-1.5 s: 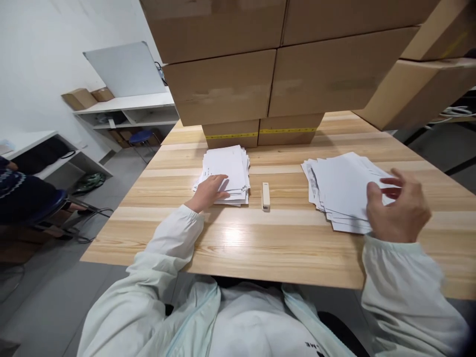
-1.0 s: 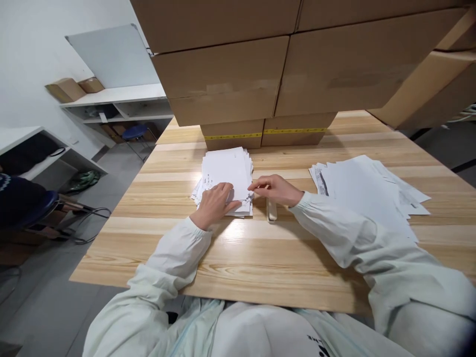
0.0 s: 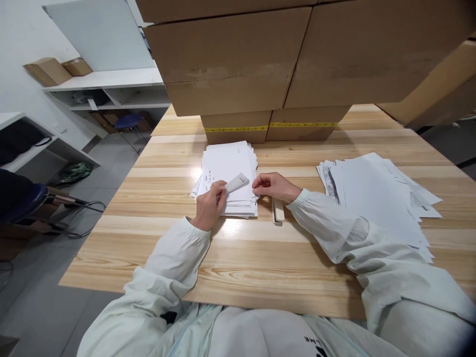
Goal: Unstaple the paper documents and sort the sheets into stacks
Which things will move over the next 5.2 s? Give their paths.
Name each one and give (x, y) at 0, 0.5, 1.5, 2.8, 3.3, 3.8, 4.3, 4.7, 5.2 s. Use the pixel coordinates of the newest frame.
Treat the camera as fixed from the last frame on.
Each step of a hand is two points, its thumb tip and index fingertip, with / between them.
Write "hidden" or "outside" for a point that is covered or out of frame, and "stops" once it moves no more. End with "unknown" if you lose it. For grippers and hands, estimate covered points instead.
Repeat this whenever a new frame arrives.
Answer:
white cover sheet with a few printed words: (227, 169) (227, 169) (246, 179) (257, 228) (259, 232) (329, 204) (280, 224) (263, 233) (268, 226)
white sheet with dense bold text: hidden hidden hidden hidden (268, 188) (258, 214) (240, 227) hidden hidden
left hand: (222, 189)/(224, 184) (228, 196)/(232, 192) (245, 223)/(255, 221) (229, 206)/(242, 202) (226, 204)/(245, 203) (223, 204)/(233, 194) (225, 202)/(234, 196) (233, 209)/(247, 207) (236, 224)/(244, 210)
right hand: (252, 195)/(254, 189) (253, 195)/(254, 187) (273, 166)/(254, 187) (277, 221)/(286, 195) (280, 220)/(279, 221) (321, 198)/(317, 209) (303, 204)/(307, 221) (282, 216)/(288, 223) (278, 230)/(275, 226)

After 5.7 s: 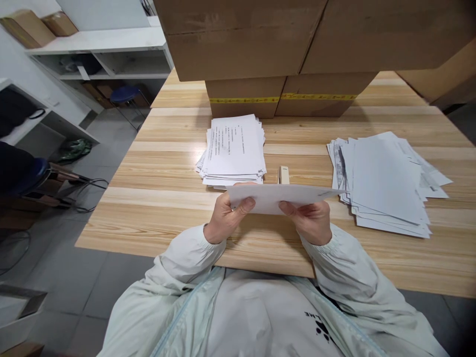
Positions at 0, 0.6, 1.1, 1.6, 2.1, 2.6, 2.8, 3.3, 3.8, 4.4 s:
white cover sheet with a few printed words: (274, 198) (277, 197) (287, 214) (308, 250) (310, 248) (303, 240) (303, 242) (300, 243) (301, 243) (297, 230)
left hand: (252, 197)/(258, 192) (255, 203)/(256, 201) (268, 219)/(261, 200) (281, 241)/(289, 238) (283, 242)/(290, 241) (278, 232)/(287, 231) (278, 232)/(286, 231) (279, 233)/(285, 232) (279, 232)/(284, 231) (253, 242)/(271, 252)
right hand: (279, 204)/(279, 199) (285, 201)/(286, 197) (305, 208)/(304, 215) (316, 228)/(311, 219) (318, 226)/(311, 217) (342, 201)/(351, 184) (309, 163)/(301, 163) (269, 163)/(266, 167) (269, 158)/(266, 152) (349, 248)/(311, 236)

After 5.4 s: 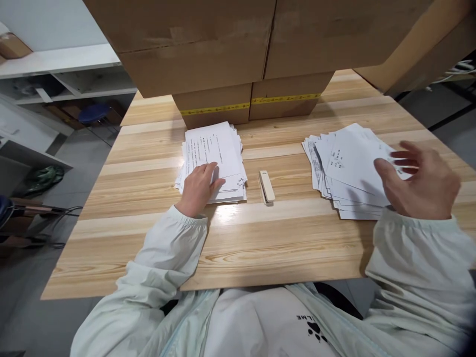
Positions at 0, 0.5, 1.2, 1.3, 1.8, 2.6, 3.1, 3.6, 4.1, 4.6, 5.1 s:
white sheet with a printed list: (212, 151) (212, 151) (212, 151) (212, 151) (212, 151) (212, 151) (210, 154) (208, 152) (201, 148) (210, 152) (209, 154)
left hand: (221, 179)/(217, 167) (215, 180)/(219, 163) (225, 178)/(219, 174) (225, 178)/(219, 174) (228, 180)/(220, 174) (226, 177)/(220, 174) (231, 180)/(221, 174) (229, 174)/(219, 172) (190, 154)/(192, 156) (208, 166)/(217, 159) (226, 180)/(221, 162)
right hand: (372, 163)/(392, 138) (249, 174)/(247, 171) (245, 169)/(241, 166) (244, 169)/(241, 166) (242, 174)/(241, 167) (243, 161)/(239, 157) (238, 156)/(236, 151) (231, 152)/(227, 146) (236, 160)/(236, 152) (233, 162)/(236, 149) (231, 159)/(229, 153)

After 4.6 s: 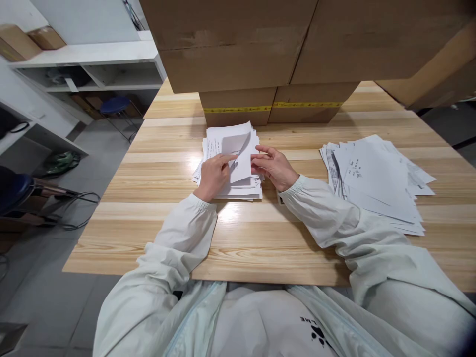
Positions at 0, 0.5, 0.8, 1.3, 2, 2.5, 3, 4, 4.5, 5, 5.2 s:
left hand: (227, 162)/(236, 156) (244, 177)/(240, 159) (245, 180)/(240, 159) (243, 180)/(239, 158) (243, 177)/(241, 152) (237, 177)/(245, 159) (241, 176)/(234, 159) unknown
right hand: (252, 160)/(256, 148) (251, 157)/(249, 151) (251, 157)/(249, 151) (251, 158)/(250, 153) (250, 154)/(251, 153) (242, 153)/(247, 163) (238, 165)/(245, 163) (241, 163)/(243, 162) (239, 164)/(242, 161) (241, 164)/(248, 153) (254, 163)/(257, 144)

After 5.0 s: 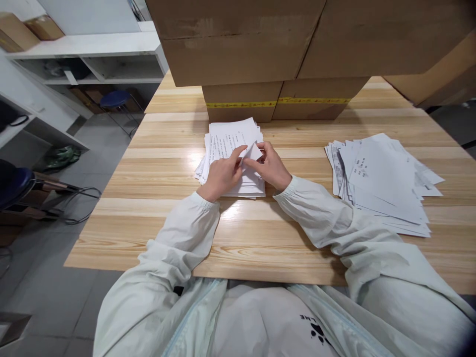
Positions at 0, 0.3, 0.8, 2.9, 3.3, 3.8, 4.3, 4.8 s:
white sheet with a printed list: (232, 147) (229, 144) (236, 148) hidden (274, 197) (310, 226) (296, 218) (306, 252)
white sheet with short text lines: hidden (247, 159) hidden (263, 186) hidden hidden hidden hidden
left hand: (240, 168)/(246, 151) (223, 150)/(222, 156) (261, 176)/(257, 179) (235, 179)/(251, 175) (248, 184)/(260, 182) (272, 222)/(283, 213) (286, 223)/(286, 217) (287, 233)/(267, 199)
right hand: (244, 161)/(252, 150) (258, 160)/(261, 141) (251, 144)/(258, 154) unknown

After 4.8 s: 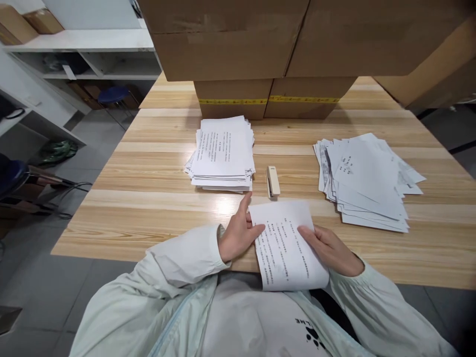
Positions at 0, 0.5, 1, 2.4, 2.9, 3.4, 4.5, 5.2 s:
white sheet with a printed list: (287, 244) (304, 239) (301, 238) (299, 243) (338, 257) (363, 171) (356, 171) (356, 171)
left hand: (269, 225)/(254, 193) (281, 232)/(288, 226) (277, 226)/(285, 220) (278, 232)/(284, 229) (282, 258)/(305, 281) (234, 171)/(235, 164) (232, 172)/(231, 165) (235, 171)/(235, 173)
right hand: (300, 225)/(309, 243) (313, 219)/(320, 238) (327, 189)/(326, 190) (318, 194)/(318, 183) (336, 249)/(327, 241) (370, 166)/(379, 168) (252, 158)/(245, 157) (242, 159)/(245, 166)

